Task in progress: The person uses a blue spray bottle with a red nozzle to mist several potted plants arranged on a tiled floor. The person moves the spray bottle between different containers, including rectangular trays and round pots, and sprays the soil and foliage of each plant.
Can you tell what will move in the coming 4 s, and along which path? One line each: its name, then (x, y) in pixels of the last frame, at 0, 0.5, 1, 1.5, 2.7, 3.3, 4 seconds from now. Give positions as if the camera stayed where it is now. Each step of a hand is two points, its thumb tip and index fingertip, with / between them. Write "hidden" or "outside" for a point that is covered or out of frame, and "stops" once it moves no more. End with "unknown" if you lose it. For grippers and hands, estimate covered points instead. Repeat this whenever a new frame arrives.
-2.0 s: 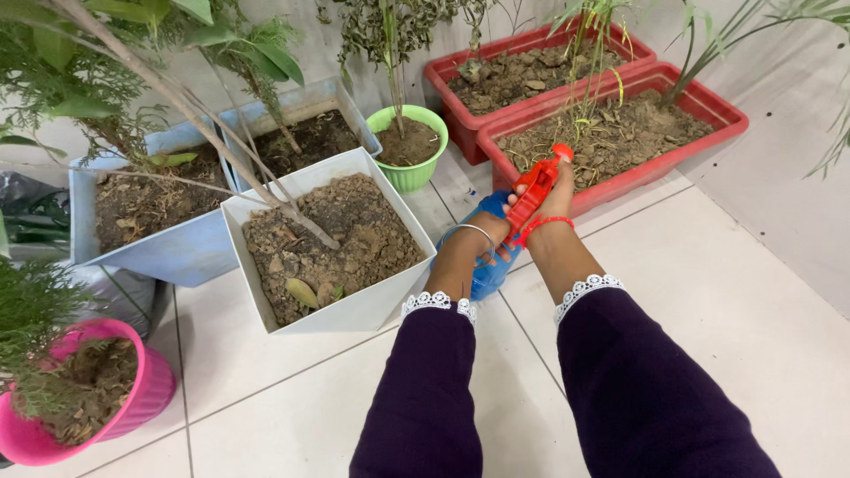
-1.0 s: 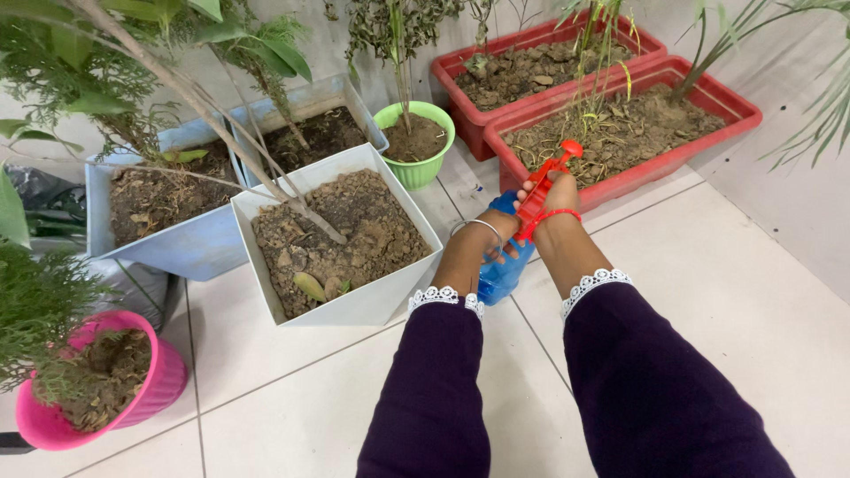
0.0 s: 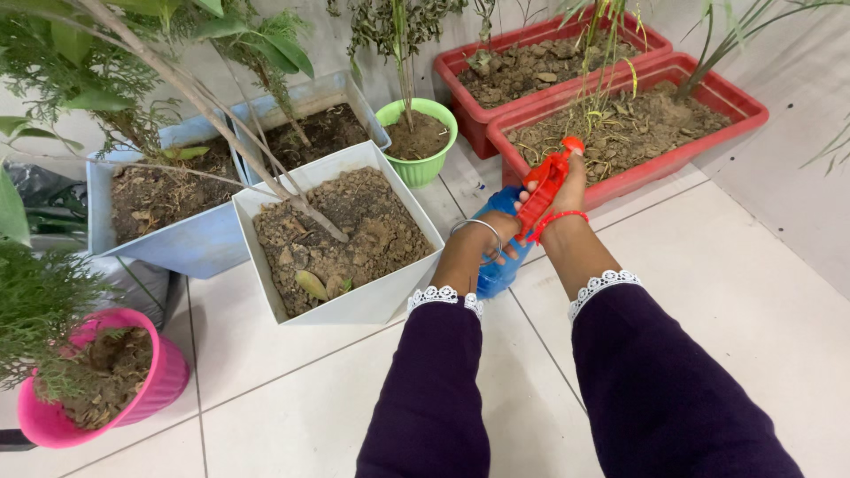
blue spray bottle with red pump head: (513, 223) (515, 228) (515, 221) (520, 230) (510, 229) (476, 192) (453, 196)
left hand: (524, 224)/(523, 243) (528, 228)/(525, 246) (530, 230)/(529, 245) (507, 242)/(498, 249) (495, 147)/(480, 149) (401, 48)/(394, 30) (442, 172)/(426, 113)
right hand: (581, 154)/(540, 168) (557, 167)/(540, 172) (572, 144)/(542, 161) (558, 170)/(538, 189) (506, 165)/(505, 199) (479, 158)/(482, 188) (456, 148)/(452, 175)

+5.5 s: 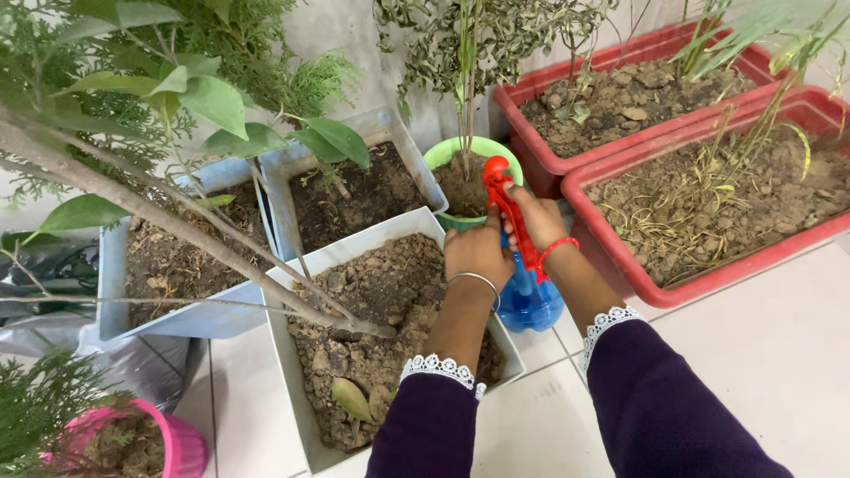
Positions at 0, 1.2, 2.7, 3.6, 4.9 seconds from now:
left hand: (500, 251)/(494, 207) (499, 245)/(507, 239) (499, 262)/(499, 251) stops

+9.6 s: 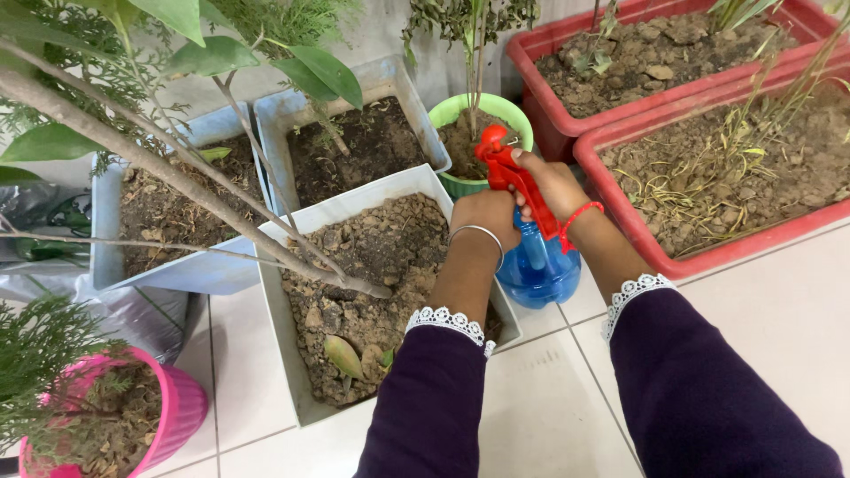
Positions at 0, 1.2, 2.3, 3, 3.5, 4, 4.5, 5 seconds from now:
blue spray bottle with red pump head: (529, 235) (529, 233) (532, 232) (533, 231) (532, 225) (538, 220) (529, 228) (531, 226)
right hand: (520, 151)/(514, 187) (526, 146)/(518, 184) (535, 154)/(526, 185) (534, 158)/(527, 185) (541, 147)/(532, 180) (562, 137)/(547, 175) (536, 156)/(525, 180) (539, 153)/(530, 180)

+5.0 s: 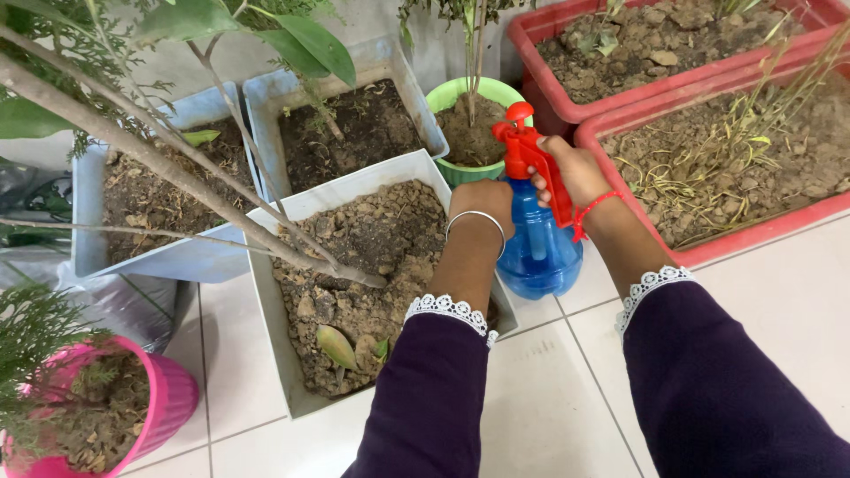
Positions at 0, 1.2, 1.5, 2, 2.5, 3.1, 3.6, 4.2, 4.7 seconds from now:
blue spray bottle with red pump head: (533, 215) (528, 215) (529, 223) (534, 241) (564, 248) (510, 218) (491, 207) (480, 206) (479, 205)
left hand: (501, 224)/(500, 208) (502, 228)/(500, 211) (510, 218)/(506, 210) (501, 175)/(482, 143) (514, 59)/(500, 11) (535, 167)/(462, 99) (510, 269)/(490, 250) (513, 269)/(500, 237) (503, 266)/(490, 230)
right hand: (543, 140)/(532, 168) (535, 130)/(526, 168) (540, 156)/(526, 178) (529, 178)/(522, 210) (577, 177)/(569, 209) (512, 134)/(510, 179) (489, 136)/(487, 173) (463, 151)/(465, 183) (464, 155)/(467, 186)

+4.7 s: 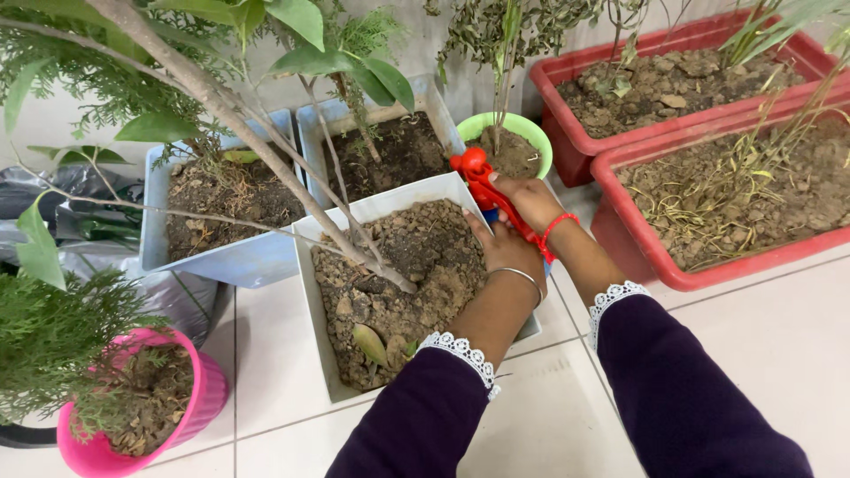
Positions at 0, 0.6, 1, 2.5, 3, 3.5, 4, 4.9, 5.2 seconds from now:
blue spray bottle with red pump head: (506, 222) (509, 221) (507, 221) (508, 220) (509, 220) (511, 219) (509, 221) (553, 261) (555, 258)
left hand: (527, 279)/(515, 246) (531, 279)/(522, 258) (532, 279)/(526, 254) (536, 280)/(527, 253) (535, 276)/(527, 250) (534, 276)/(526, 250) (535, 278)/(527, 252) (533, 186)/(511, 163) (571, 177)/(565, 163)
right hand: (495, 176)/(495, 205) (502, 176)/(499, 204) (499, 181)/(497, 206) (504, 182)/(503, 205) (506, 183)/(505, 207) (515, 182)/(510, 203) (513, 170)/(505, 208) (567, 189)/(554, 223) (586, 195)/(566, 217)

